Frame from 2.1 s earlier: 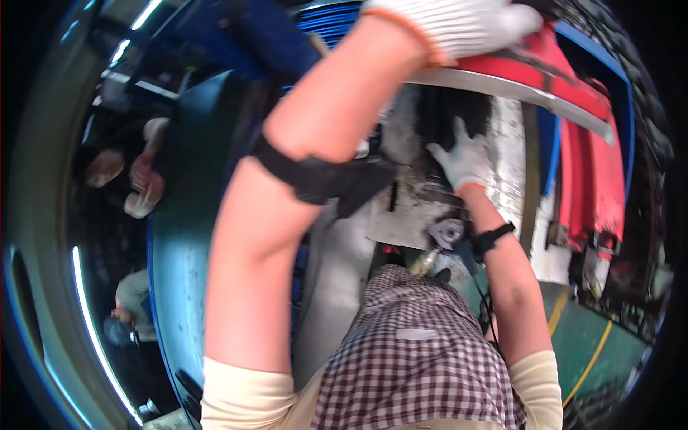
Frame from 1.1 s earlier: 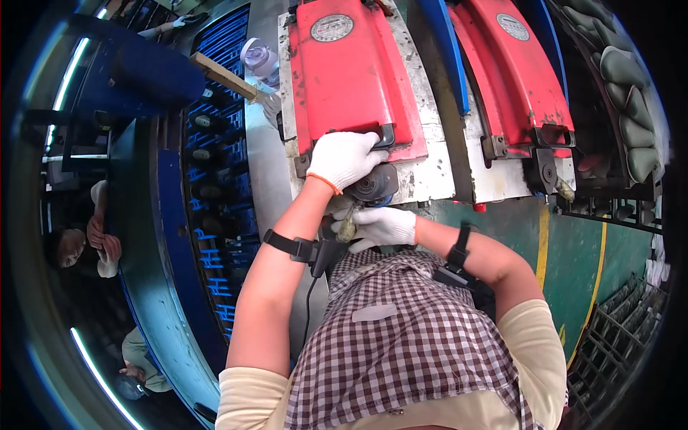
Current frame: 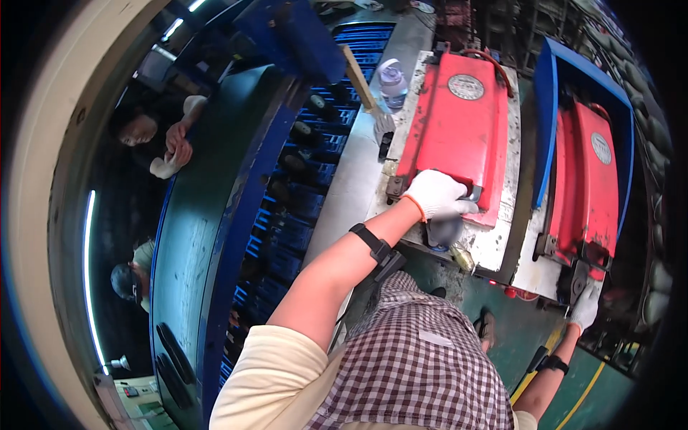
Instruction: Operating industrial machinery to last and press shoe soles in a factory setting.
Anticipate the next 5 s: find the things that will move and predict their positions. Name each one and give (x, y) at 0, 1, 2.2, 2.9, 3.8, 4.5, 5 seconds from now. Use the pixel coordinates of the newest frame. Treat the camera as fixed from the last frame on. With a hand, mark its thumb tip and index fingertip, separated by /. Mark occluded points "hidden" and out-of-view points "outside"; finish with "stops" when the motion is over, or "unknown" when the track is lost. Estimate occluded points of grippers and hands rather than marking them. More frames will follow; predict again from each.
red press lid with black handle: (589, 183) (589, 183) (589, 183) (637, 220) (630, 146) stops
brass-handled locking lever: (581, 303) (580, 298) (569, 307) hidden (558, 309) stops
black leather shoe on last: hidden hidden hidden hidden (509, 233) (443, 227) (427, 231)
left hand: (473, 211)/(451, 202) (476, 205)/(455, 196) (564, 268)/(588, 244) (647, 209)/(666, 192) (497, 134)/(525, 161) (411, 164)/(427, 161) (393, 176)/(407, 169)
right hand: (591, 283)/(594, 286) (592, 280)/(595, 284) (576, 291)/(577, 300) (577, 214)/(594, 209) (527, 281)/(514, 249) (483, 262)/(464, 235) (470, 263)/(451, 240)

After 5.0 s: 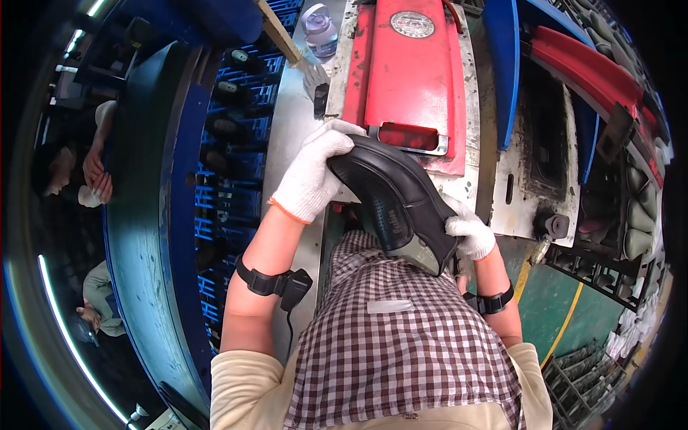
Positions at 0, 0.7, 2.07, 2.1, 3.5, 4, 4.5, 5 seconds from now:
red press lid with black handle: (600, 88) (600, 88) (600, 88) (600, 88) (600, 88) (600, 88) (628, 137) (622, 142)
black leather shoe on last: (393, 199) (378, 203) (218, 206) (218, 206) hidden hidden hidden hidden
black leather shoe on last: hidden hidden hidden hidden (379, 158) (555, 152) (545, 138) (551, 154)
left hand: (342, 143)/(358, 131) (322, 151)/(337, 139) (214, 201)/(221, 204) (214, 201)/(221, 204) (380, 232)/(378, 183) (580, 113)/(561, 43) unknown
right hand: (449, 226)/(419, 199) (433, 216)/(406, 196) (390, 202)/(379, 181) (390, 202)/(379, 181) (409, 226)/(411, 159) (557, 153)/(570, 138) (538, 152)/(553, 129) (564, 165)/(579, 161)

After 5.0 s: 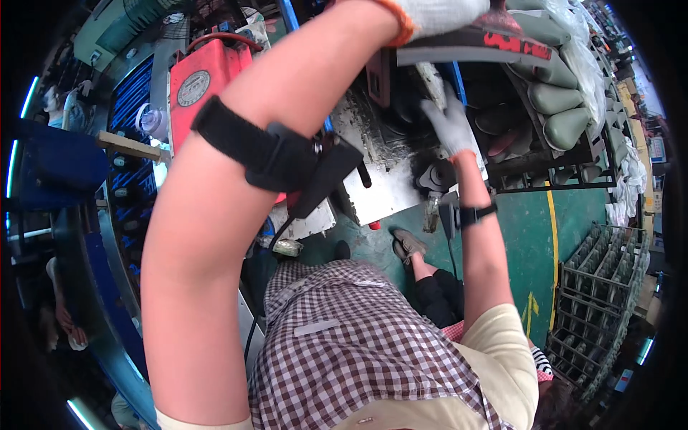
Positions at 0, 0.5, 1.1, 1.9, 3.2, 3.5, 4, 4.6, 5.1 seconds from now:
red press lid with black handle: (473, 32) (394, 64) (384, 78) stops
brass-handled locking lever: (282, 246) (282, 246) (282, 246) (282, 246) (283, 231) (280, 232) (278, 232) (280, 240) (269, 273)
brass-handled locking lever: (431, 215) (432, 213) (469, 183) (463, 193) stops
left hand: outside (427, 149)/(449, 127) (417, 161)/(439, 147) (246, 206)/(238, 200) (245, 209)/(227, 187) (249, 203)/(240, 192) (174, 190)/(184, 176) (262, 197)/(248, 194) (266, 198)/(249, 198)
right hand: (425, 104)/(446, 87) (443, 218)/(427, 211) (483, 190)/(486, 180) (529, 272)/(531, 263) (274, 243)/(280, 225) (273, 242)/(278, 224) (273, 243)/(277, 225) (269, 247)/(277, 246) (252, 248)/(262, 261)

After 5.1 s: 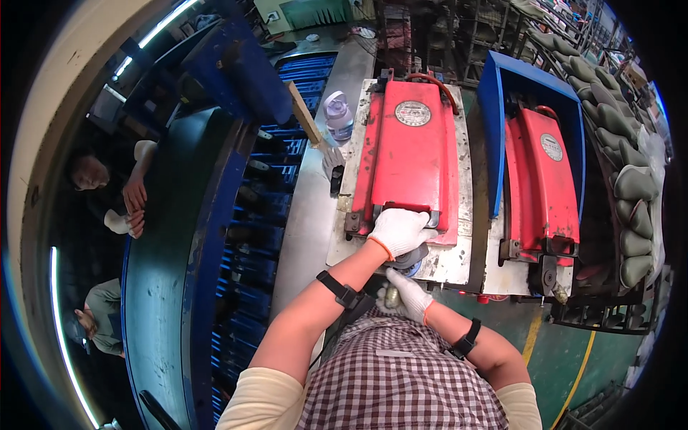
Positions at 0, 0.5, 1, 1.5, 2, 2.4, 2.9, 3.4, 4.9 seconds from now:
red press lid with black handle: (411, 156) (414, 151) (424, 117) (391, 114) stops
brass-handled locking lever: (392, 295) (377, 283) stops
black leather shoe on last: hidden hidden (403, 198) (400, 190) (296, 257) (249, 274) hidden hidden hidden
black leather shoe on last: hidden hidden hidden hidden hidden hidden hidden (223, 298) (394, 171)
left hand: (433, 235)/(416, 227) (440, 225)/(417, 218) (434, 141)/(439, 86) (349, 235)/(341, 214) (287, 265)/(297, 255) (243, 258)/(241, 262) (225, 278)/(220, 290) (235, 306)/(239, 299) (382, 124)/(376, 76)
right hand: (388, 267)/(385, 283) (382, 286)/(381, 290) (401, 197)/(424, 172) (408, 189)/(415, 172) (381, 258)/(377, 231) (397, 256)/(394, 238) (395, 255)/(391, 239) (395, 254)/(392, 242) (391, 185)/(408, 161)

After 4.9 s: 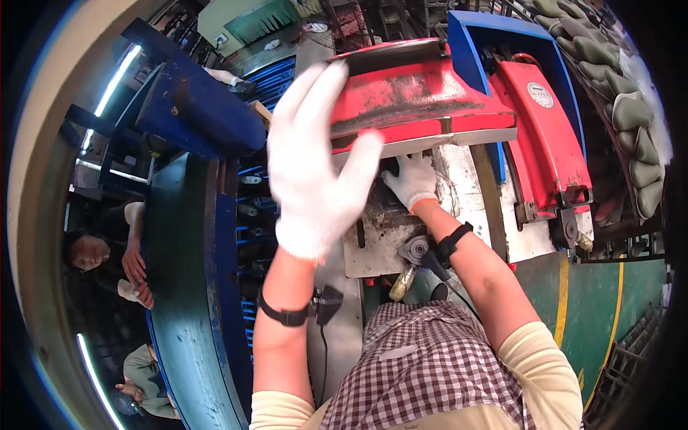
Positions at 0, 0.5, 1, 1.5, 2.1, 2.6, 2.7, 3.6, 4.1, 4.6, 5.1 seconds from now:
red press lid with black handle: (414, 99) (411, 121) (401, 143) stops
red press lid with black handle: (543, 134) (543, 134) (543, 134) (543, 134) (543, 134) (543, 134) (543, 134) (570, 91) (584, 80) (562, 67) (562, 67)
brass-handled locking lever: (402, 284) (402, 284) (400, 286) (452, 266) stops
brass-handled locking lever: (585, 243) (585, 243) (585, 243) (585, 243) (581, 231) (582, 240) (580, 241) hidden hidden (560, 262) (560, 262)
black leather shoe on last: hidden hidden hidden hidden hidden hidden hidden (539, 156) (536, 200) (470, 245) (415, 269)
black leather shoe on last: (389, 169) (410, 198) hidden hidden hidden hidden hidden hidden hidden hidden hidden
left hand: (365, 131)/(342, 77) (438, 120)/(410, 119) (438, 221)/(423, 214) (440, 222)/(427, 217) (448, 215)/(427, 215) (518, 215)/(525, 192) (534, 228)/(547, 200) (623, 110)/(626, 88) (584, 96)/(578, 75) (426, 188)/(441, 183) (353, 234)/(363, 222)
right hand: (389, 177)/(399, 147) (452, 227)/(451, 220) (405, 284)/(391, 283) (479, 257)/(474, 255) (584, 221)/(585, 223) (581, 223)/(580, 223) (579, 227)/(578, 231) (532, 165)/(549, 145) (564, 220)/(545, 208) (515, 259)/(485, 244) (467, 270)/(445, 254)

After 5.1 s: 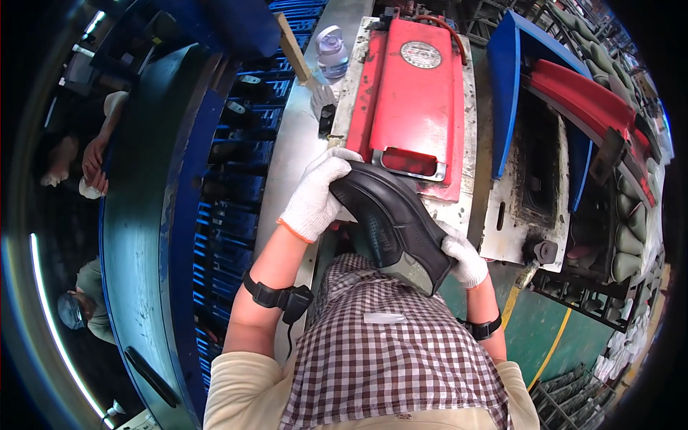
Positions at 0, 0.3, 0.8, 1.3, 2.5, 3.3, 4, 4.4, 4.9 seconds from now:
red press lid with black handle: (597, 118) (597, 118) (597, 118) (597, 118) (597, 118) (597, 118) (597, 118) (588, 114) (565, 149)
black leather shoe on last: (392, 224) (375, 225) (349, 226) (290, 205) hidden hidden hidden hidden hidden
black leather shoe on last: hidden hidden hidden hidden hidden (274, 233) (554, 147) (541, 152) (539, 196)
left hand: (342, 166)/(356, 157) (316, 171)/(329, 162) (286, 183)/(297, 172) (275, 221)/(300, 206) (218, 258)/(220, 271) (264, 277)/(285, 255) (575, 140)/(572, 78) unknown
right hand: (443, 244)/(422, 222) (429, 233)/(406, 222) (406, 223)/(389, 218) (314, 222)/(315, 210) (401, 225)/(394, 206) (356, 255)/(355, 208) (542, 163)/(560, 149) (531, 172)/(549, 153) (563, 212)/(571, 212)

